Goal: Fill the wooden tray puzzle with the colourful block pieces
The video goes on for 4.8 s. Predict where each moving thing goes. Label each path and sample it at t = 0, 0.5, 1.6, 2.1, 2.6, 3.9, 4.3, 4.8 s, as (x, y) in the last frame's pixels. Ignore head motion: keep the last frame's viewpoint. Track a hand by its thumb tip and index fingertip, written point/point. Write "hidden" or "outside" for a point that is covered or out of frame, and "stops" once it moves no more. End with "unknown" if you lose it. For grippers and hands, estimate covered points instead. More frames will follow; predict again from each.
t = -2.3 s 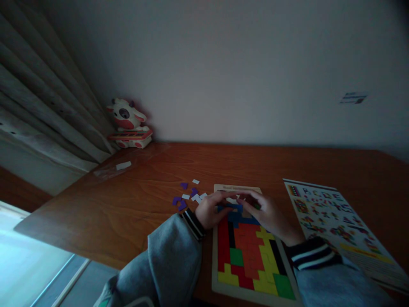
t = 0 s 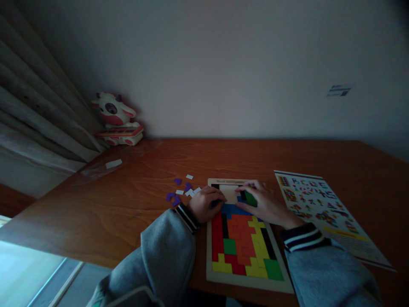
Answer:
purple puzzle block: (178, 182) (178, 182) hidden (188, 193) hidden hidden hidden hidden
small white rectangular block: (189, 192) (189, 192) hidden hidden (193, 193) (211, 195) (230, 195) (232, 194)
left hand: (223, 203)/(228, 203) (221, 202)/(227, 201) (189, 195)/(193, 189) (192, 198)/(194, 189) (191, 194)/(193, 193) (206, 198)/(207, 197) (226, 200)/(224, 197) (222, 194)/(221, 191)
right hand: (238, 201)/(236, 191) (240, 192)/(239, 185) (242, 189)/(239, 180) (241, 190)/(239, 180) (241, 190)/(239, 180) (234, 196)/(230, 191) (233, 196)/(230, 197) (235, 195)/(232, 196)

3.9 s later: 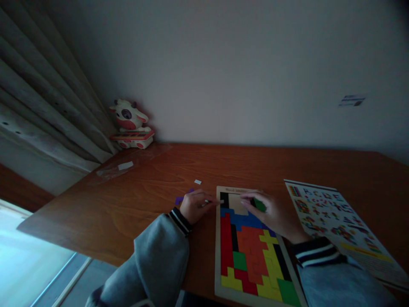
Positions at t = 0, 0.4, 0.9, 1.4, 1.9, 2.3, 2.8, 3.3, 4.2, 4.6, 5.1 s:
small white rectangular block: (221, 201) (240, 202) (242, 201) (239, 207) (250, 192) (250, 191) (252, 190) (246, 206) (246, 210) stops
left hand: (216, 203)/(216, 203) (236, 206)/(234, 204) (232, 201)/(230, 197) (233, 201)/(232, 197) (234, 202)/(237, 201) (235, 205)/(240, 204) (224, 214)/(238, 211) (199, 201)/(208, 199) (204, 201)/(208, 195) (192, 195)/(193, 189) (209, 207)/(210, 199)
right hand: (244, 203)/(240, 198) (243, 203)/(239, 204) (245, 202)/(242, 203) (241, 210)/(243, 213) (250, 193)/(251, 194) (252, 192)/(252, 193) (253, 191)/(254, 192) (247, 202)/(245, 202) (247, 202)/(243, 200) (249, 199)/(245, 198) (251, 197)/(246, 195)

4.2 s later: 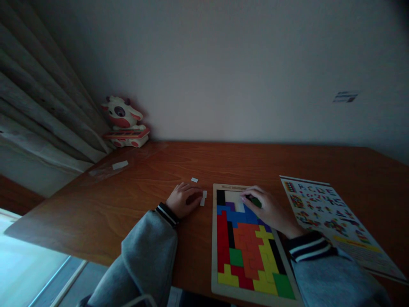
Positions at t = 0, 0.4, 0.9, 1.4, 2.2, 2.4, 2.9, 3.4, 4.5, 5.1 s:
purple puzzle block: (187, 191) (187, 191) (187, 191) (187, 191) (187, 191) (187, 191) (187, 191) (186, 194) (221, 193) (241, 198)
purple puzzle block: (182, 203) (182, 203) (182, 203) (182, 203) (182, 203) (182, 203) (182, 203) (182, 205) (185, 208) (202, 208)
small white rectangular block: (203, 202) (203, 202) (203, 201) (237, 206) stops
left hand: (200, 199)/(204, 193) (189, 193)/(190, 187) (206, 205)/(206, 197) (242, 211)/(239, 206) (225, 204)/(228, 201) (194, 198)/(199, 194) (177, 210)/(181, 199) (181, 210)/(184, 201) (182, 213)/(185, 210) (199, 213)/(200, 210)
right hand: (243, 199)/(240, 197) (245, 196)/(241, 195) (247, 194)/(242, 192) (247, 194)/(242, 191) (247, 195)/(243, 193) (246, 196)/(242, 194) (191, 209)/(185, 203) (188, 195)/(182, 193) (216, 195)/(216, 191) (241, 194)/(237, 193)

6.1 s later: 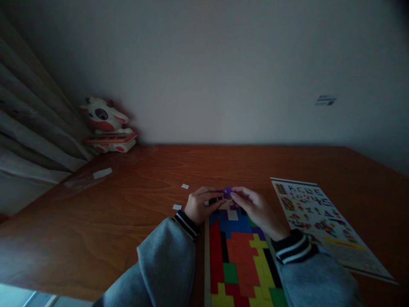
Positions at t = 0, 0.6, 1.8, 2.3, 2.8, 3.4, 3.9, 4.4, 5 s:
purple puzzle block: (228, 193) (232, 191) (232, 197) (232, 200) (234, 200) (228, 198) (233, 198) (233, 201) (231, 201)
left hand: (225, 202)/(225, 195) (225, 207)/(226, 205) (222, 205)/(223, 204) (223, 205)/(224, 205) (226, 210)/(226, 207) (224, 205)/(226, 200) (224, 204)/(226, 201) (221, 203)/(222, 201) (179, 209)/(182, 199)
right hand: (232, 194)/(228, 192) (235, 194)/(232, 183) (233, 193)/(227, 193) (230, 198)/(228, 193) (232, 195)/(229, 194) (228, 199)/(224, 192) (232, 194)/(228, 193) (235, 192)/(232, 192) (236, 193)/(232, 193)

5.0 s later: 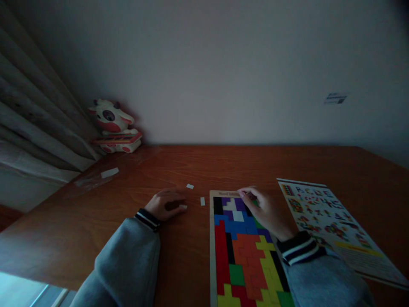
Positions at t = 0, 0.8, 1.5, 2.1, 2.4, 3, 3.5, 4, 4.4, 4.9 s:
purple puzzle block: (226, 200) (226, 200) (226, 200) (226, 200) (226, 200) (226, 200) (225, 196) (235, 193) (230, 192) (226, 192)
small white rectangular block: (190, 186) (190, 186) (190, 186) (193, 188) (202, 191) hidden hidden hidden hidden hidden
small white rectangular block: (183, 206) (228, 205) (228, 204) (225, 208) (225, 208) (225, 208) hidden hidden hidden hidden
small white rectangular block: (203, 201) (203, 201) (203, 201) (203, 201) (203, 201) hidden hidden hidden hidden (220, 200)
left hand: (185, 209)/(187, 199) (225, 209)/(226, 207) (227, 216)/(229, 210) (195, 188)/(195, 186) (203, 192)/(205, 188) (216, 204)/(221, 201) (217, 204)/(220, 202) (223, 202)/(226, 197) (228, 196)/(227, 191) (223, 190)/(222, 189)
right hand: (242, 193)/(238, 194) (243, 192)/(239, 193) (242, 193)/(239, 194) (242, 194)/(238, 195) (240, 196)/(237, 196) (228, 202)/(223, 197) (228, 197)/(224, 198) (237, 196)/(236, 199) (233, 196)/(229, 197) (228, 201)/(225, 197)

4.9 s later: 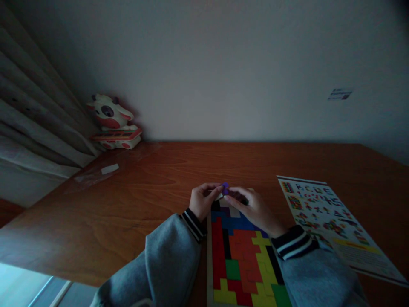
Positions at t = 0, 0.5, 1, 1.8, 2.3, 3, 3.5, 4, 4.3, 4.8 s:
purple puzzle block: (236, 199) (236, 199) (236, 199) (236, 199) (239, 194) (231, 197) (229, 192) (229, 191) (236, 201) (229, 192)
purple puzzle block: (225, 188) (223, 190) (217, 183) (200, 188) hidden hidden hidden hidden hidden hidden
small white rectangular block: (219, 196) (216, 193) (212, 191) hidden hidden hidden hidden hidden hidden hidden
left hand: (223, 187)/(221, 186) (222, 188)/(221, 188) (213, 181)/(213, 182) (202, 178)/(203, 180) (211, 181)/(212, 184) (229, 198)/(229, 198) (227, 194)/(226, 196) (227, 193)/(226, 195) (233, 202)/(232, 202) (228, 194)/(228, 196)
right hand: (227, 198)/(224, 193) (224, 209)/(225, 201) (237, 192)/(236, 191) (237, 191)/(242, 183) (237, 191)/(236, 192) (232, 192)/(229, 192) (233, 201)/(233, 194) (238, 192)/(237, 194) (235, 192)/(233, 193) (233, 212)/(232, 207)

